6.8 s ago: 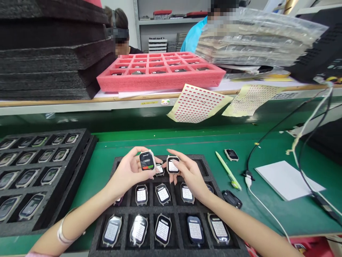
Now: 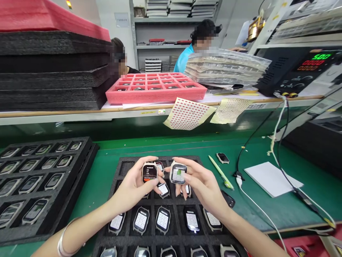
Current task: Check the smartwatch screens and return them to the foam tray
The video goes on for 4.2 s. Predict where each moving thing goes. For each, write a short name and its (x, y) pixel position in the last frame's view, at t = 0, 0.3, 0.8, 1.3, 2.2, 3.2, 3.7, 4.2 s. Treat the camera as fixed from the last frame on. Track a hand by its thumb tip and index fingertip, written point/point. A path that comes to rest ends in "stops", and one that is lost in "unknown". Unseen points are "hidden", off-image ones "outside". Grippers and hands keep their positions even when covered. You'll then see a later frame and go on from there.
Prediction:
silver smartwatch body: (150, 172) (149, 171) (150, 171) (139, 170) (129, 164) (126, 167) stops
silver smartwatch body: (178, 173) (180, 175) (180, 175) (192, 165) hidden hidden hidden hidden
silver smartwatch body: hidden hidden hidden (145, 167) (145, 167) (145, 167) (146, 167) (153, 163)
left hand: (160, 178)/(159, 159) (157, 170)/(159, 161) (161, 176)/(159, 156) (147, 177)/(144, 156) (136, 167)/(134, 152) (134, 169)/(138, 161) (146, 172)/(145, 166) (153, 171)/(156, 157)
right hand: (182, 174)/(174, 158) (182, 174)/(173, 162) (178, 187)/(174, 159) (190, 168)/(186, 159) (178, 170)/(174, 163) (179, 167)/(173, 160) (178, 165)/(172, 157) (178, 170)/(177, 153)

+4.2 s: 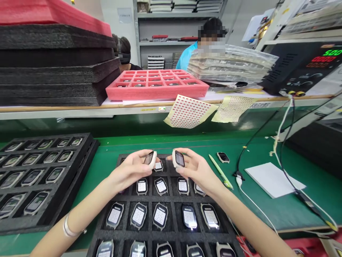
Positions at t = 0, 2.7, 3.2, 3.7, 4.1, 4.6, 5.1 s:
silver smartwatch body: (151, 159) hidden hidden (131, 171) (159, 177) (155, 171) (154, 172)
silver smartwatch body: (178, 159) hidden hidden (189, 169) (188, 175) (182, 173) (183, 180)

